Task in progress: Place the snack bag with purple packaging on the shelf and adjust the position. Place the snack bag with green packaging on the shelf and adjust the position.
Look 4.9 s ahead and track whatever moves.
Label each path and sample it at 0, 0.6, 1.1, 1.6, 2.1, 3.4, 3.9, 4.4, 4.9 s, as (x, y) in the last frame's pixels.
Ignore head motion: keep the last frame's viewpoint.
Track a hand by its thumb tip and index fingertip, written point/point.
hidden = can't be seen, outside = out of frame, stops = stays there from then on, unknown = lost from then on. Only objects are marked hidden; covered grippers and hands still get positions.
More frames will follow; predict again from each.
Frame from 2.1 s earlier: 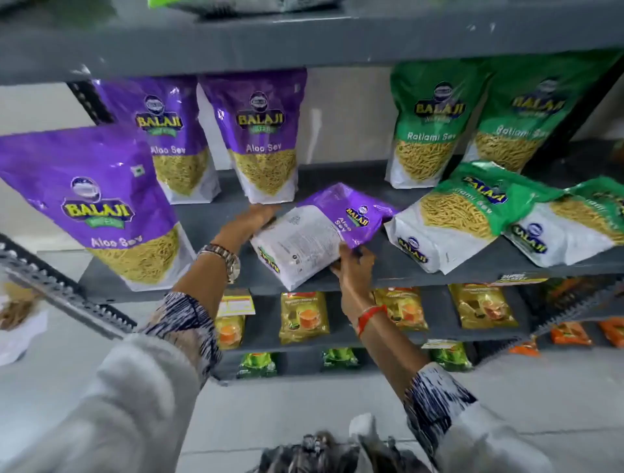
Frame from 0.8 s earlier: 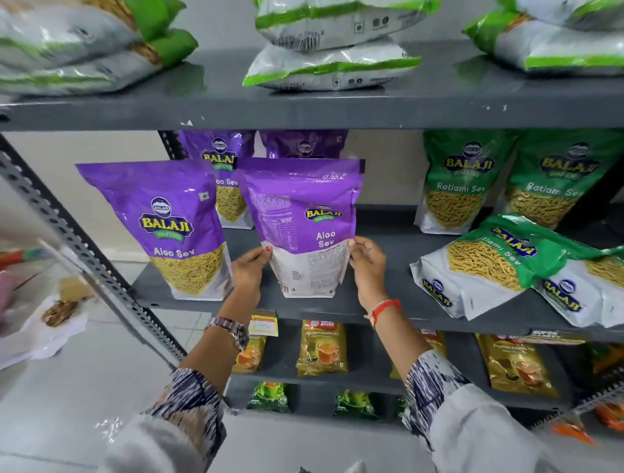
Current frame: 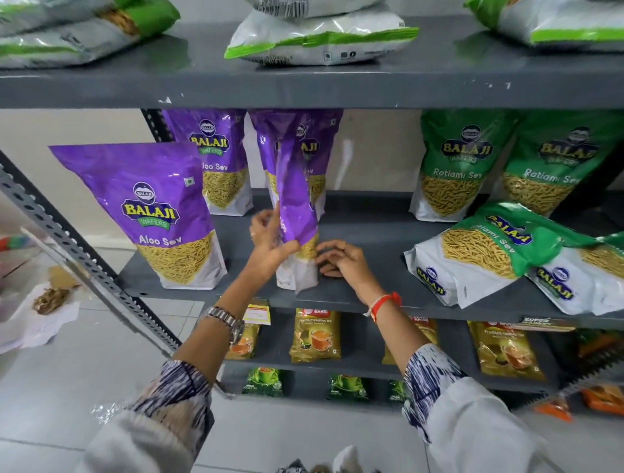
purple Aloo Sev snack bag: (296, 215) (285, 211) (282, 215) (276, 221) (287, 222) (282, 222) (273, 223) (270, 229) (270, 229)
left hand: (303, 242)/(287, 209) (243, 224)/(247, 218) (238, 226)/(246, 240) (229, 230)/(238, 242) (243, 238)/(249, 253) (238, 237)/(244, 248) (230, 234)/(240, 241) (320, 256)/(312, 244) (454, 232)/(447, 232)
right hand: (333, 255)/(320, 251) (325, 217)/(322, 209) (321, 223)/(321, 223) (318, 231)/(319, 231) (328, 236)/(328, 237) (325, 232)/(322, 235) (314, 235)/(310, 235) (436, 245)/(440, 232) (504, 265)/(490, 270)

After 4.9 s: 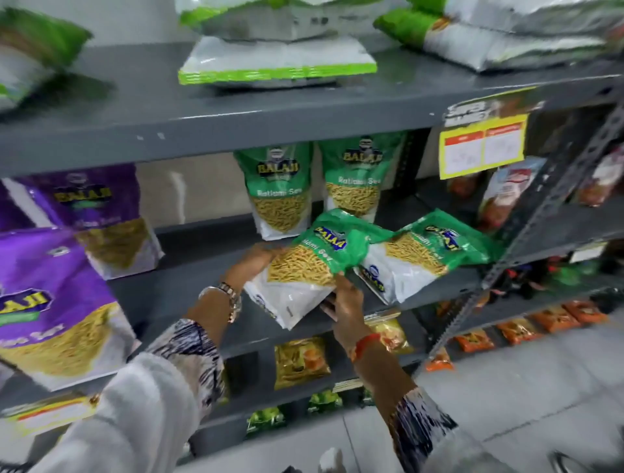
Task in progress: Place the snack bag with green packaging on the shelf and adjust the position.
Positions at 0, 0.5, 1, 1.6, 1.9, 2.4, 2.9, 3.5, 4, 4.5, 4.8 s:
green Ratlami Sev snack bag: (310, 265) (332, 268) (356, 284) (311, 247) (302, 236) stops
green Ratlami Sev snack bag: (424, 254) (424, 254) (424, 254) (424, 254) (424, 254) (424, 254) (417, 256) (431, 264) (444, 324) (479, 345) (446, 289)
left hand: (288, 250)/(287, 249) (285, 280)/(289, 283) (288, 328)/(293, 351) (264, 276)/(265, 272) (263, 267)/(256, 261) (383, 266)/(381, 252) (406, 234)/(394, 243) (403, 258)/(402, 262) (394, 365)/(409, 380) (425, 394)/(434, 403) (411, 321)/(412, 323)
right hand: (333, 273)/(324, 280) (374, 279)/(369, 278) (411, 283)/(405, 283) (357, 250)/(353, 250) (349, 242)/(343, 238) (447, 263)/(452, 250) (435, 271)/(429, 281) (478, 283)/(456, 287) (510, 344)/(498, 346) (556, 365)/(551, 371) (506, 296)/(483, 295)

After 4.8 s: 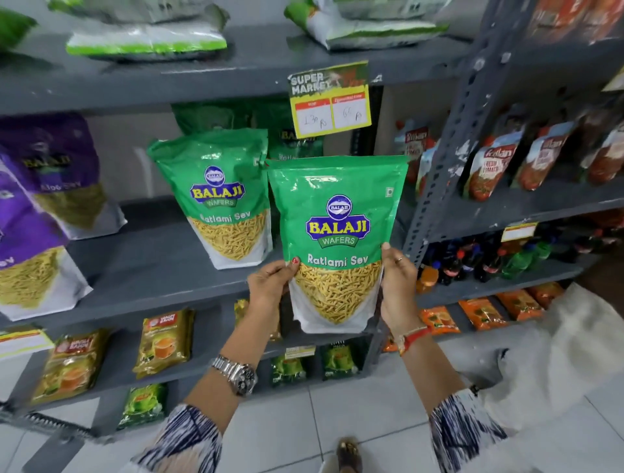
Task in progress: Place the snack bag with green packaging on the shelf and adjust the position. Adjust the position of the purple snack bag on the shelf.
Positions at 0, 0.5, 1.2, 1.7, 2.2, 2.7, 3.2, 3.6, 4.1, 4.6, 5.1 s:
purple Aloo Sev snack bag: (21, 249) (21, 249) (21, 249) (21, 249) (21, 249) (21, 249) (21, 249) (21, 249) outside outside (10, 241)
green Ratlami Sev snack bag: (219, 200) (219, 200) (219, 200) (219, 200) (219, 200) (223, 205) (222, 208) (237, 211) stops
green Ratlami Sev snack bag: (336, 242) (326, 186) (324, 196) (323, 187) stops
left hand: (299, 265)/(298, 266) (295, 213)/(291, 210) (310, 230)/(301, 224) (312, 222)/(302, 213) (218, 249)/(205, 248) (201, 224)/(200, 224) (201, 228)/(196, 223) (122, 282)/(120, 276) outside outside outside
right hand: (383, 247)/(370, 248) (360, 186)/(349, 187) (348, 214)/(340, 212) (347, 205)/(340, 203) (270, 246)/(274, 235) (249, 226)/(268, 217) (252, 227)/(267, 218) (207, 281)/(209, 267) (52, 268)/(83, 253) (43, 263)/(68, 249) outside

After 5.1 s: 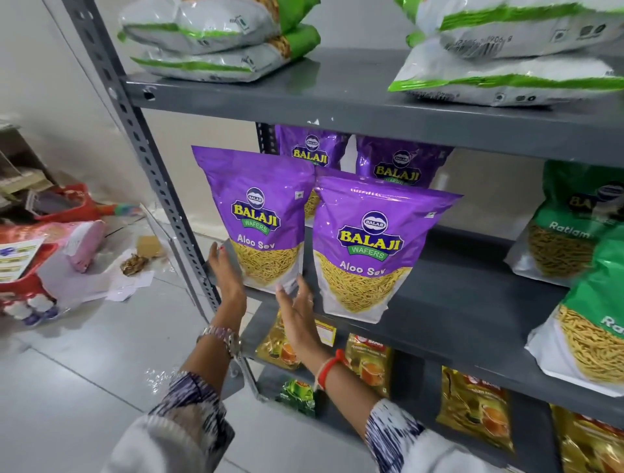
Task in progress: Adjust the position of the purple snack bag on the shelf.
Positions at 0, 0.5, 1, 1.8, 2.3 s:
left hand: (225, 248)/(218, 243) (228, 245)/(232, 240) (228, 246)/(228, 241) (321, 277)/(304, 260) (330, 278)/(316, 261)
right hand: (274, 286)/(294, 273) (272, 262)/(296, 253) (272, 261)/(297, 254) (377, 311)/(390, 294) (373, 299)/(386, 281)

